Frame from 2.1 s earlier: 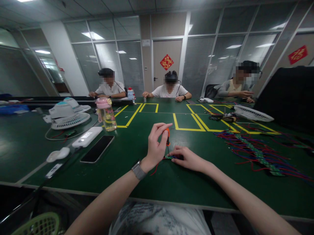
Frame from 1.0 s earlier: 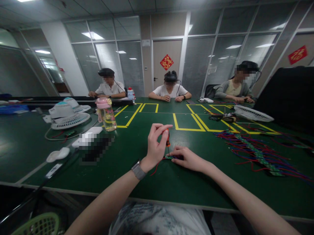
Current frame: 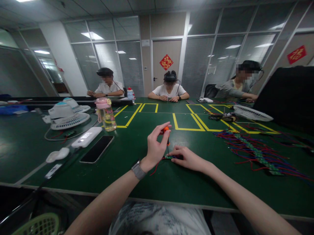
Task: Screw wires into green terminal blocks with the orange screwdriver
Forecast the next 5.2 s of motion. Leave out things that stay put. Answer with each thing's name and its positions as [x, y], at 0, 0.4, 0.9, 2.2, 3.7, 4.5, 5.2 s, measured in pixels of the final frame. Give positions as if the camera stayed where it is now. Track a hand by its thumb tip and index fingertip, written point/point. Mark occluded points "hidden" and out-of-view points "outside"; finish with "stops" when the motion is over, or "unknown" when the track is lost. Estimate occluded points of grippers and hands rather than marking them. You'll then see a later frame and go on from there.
orange and black screwdriver: [167, 138] [167, 138] [174, 138] [161, 135] stops
left hand: [168, 131]/[170, 124] [165, 132]/[171, 123] [174, 136]/[181, 131] [159, 129]/[162, 122] [164, 128]/[167, 122] [161, 127]/[167, 120] [164, 129]/[167, 121]
right hand: [172, 160]/[166, 157] [172, 160]/[166, 157] [169, 160]/[165, 158] [170, 154]/[165, 151] stops

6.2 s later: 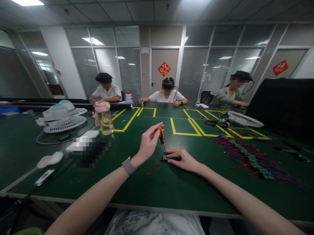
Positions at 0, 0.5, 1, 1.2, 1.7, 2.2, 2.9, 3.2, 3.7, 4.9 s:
left hand: [161, 131]/[164, 124] [162, 133]/[166, 125] [164, 134]/[166, 124] [166, 136]/[168, 127] [166, 136]/[167, 128] [164, 135]/[167, 127] [165, 135]/[167, 130] [162, 134]/[167, 125] [164, 135]/[168, 127] [163, 134]/[166, 130]

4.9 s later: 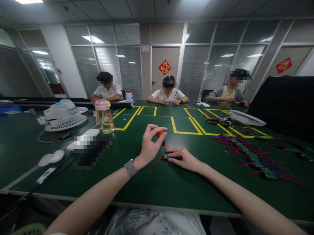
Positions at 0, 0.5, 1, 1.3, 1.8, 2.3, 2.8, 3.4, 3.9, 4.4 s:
orange and black screwdriver: [162, 141] [163, 139] [163, 139] [163, 139] [163, 139] [162, 139] [149, 127] [162, 152] stops
left hand: [164, 133]/[167, 129] [161, 132]/[166, 126] [160, 132]/[166, 124] [162, 132]/[167, 126] [164, 132]/[166, 127] [163, 131]/[165, 126] [152, 125]/[153, 118] [163, 159]/[166, 156] [165, 162]/[164, 159] [164, 161]/[163, 160]
right hand: [169, 161]/[164, 157] [169, 161]/[164, 157] [169, 161]/[164, 157] [169, 161]/[164, 157] [169, 162]/[163, 157] [169, 161]/[164, 157] [169, 160]/[164, 155] [169, 160]/[165, 159] [170, 159]/[167, 161] [171, 159]/[168, 163]

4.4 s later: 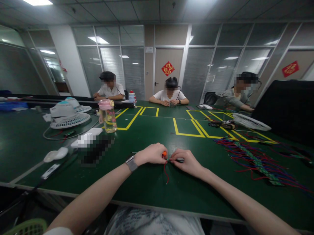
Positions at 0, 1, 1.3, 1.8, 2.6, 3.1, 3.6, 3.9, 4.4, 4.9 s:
green terminal block board with wires: [168, 161] [169, 159] [168, 161] [183, 173] [251, 179] stops
left hand: [166, 163]/[165, 161] [166, 164]/[166, 160] [165, 163]/[166, 160] [165, 160]/[166, 159] [168, 157]/[166, 157] stops
right hand: [173, 161]/[170, 164] [171, 159]/[171, 161] [172, 161]/[170, 165] [189, 178]/[184, 181] [260, 187]/[255, 183] [256, 188]/[253, 187] [253, 184]/[254, 187] stops

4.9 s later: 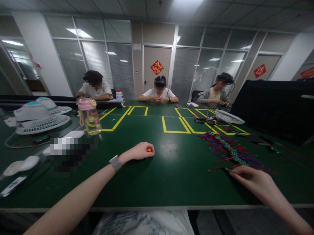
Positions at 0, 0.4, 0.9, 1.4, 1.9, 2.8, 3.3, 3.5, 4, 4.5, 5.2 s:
right hand: [228, 172]/[231, 175] [228, 171]/[232, 175] [229, 171]/[231, 175] [235, 171]/[235, 175] [233, 171]/[235, 176] [234, 171]/[233, 173] [234, 170]/[234, 173] [232, 169]/[234, 173] [230, 170]/[233, 174] [231, 169]/[233, 175] [235, 174]/[231, 175]

